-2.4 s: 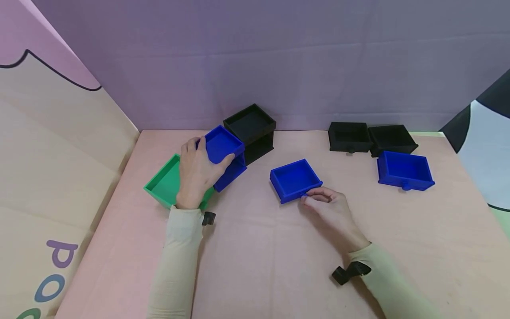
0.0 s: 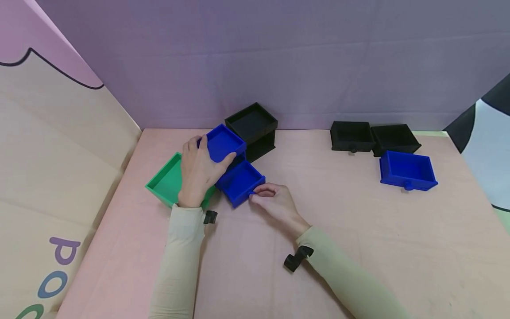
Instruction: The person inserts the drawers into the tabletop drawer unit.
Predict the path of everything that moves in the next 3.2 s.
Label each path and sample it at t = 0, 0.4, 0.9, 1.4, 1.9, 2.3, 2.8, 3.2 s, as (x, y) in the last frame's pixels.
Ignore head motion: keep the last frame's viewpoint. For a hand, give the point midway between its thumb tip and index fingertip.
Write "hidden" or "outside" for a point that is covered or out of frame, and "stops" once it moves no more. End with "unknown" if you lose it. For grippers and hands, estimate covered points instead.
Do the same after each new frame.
right hand: (262, 194) (262, 191) (262, 193) (260, 191) (259, 189) (256, 188) (254, 185) (251, 182)

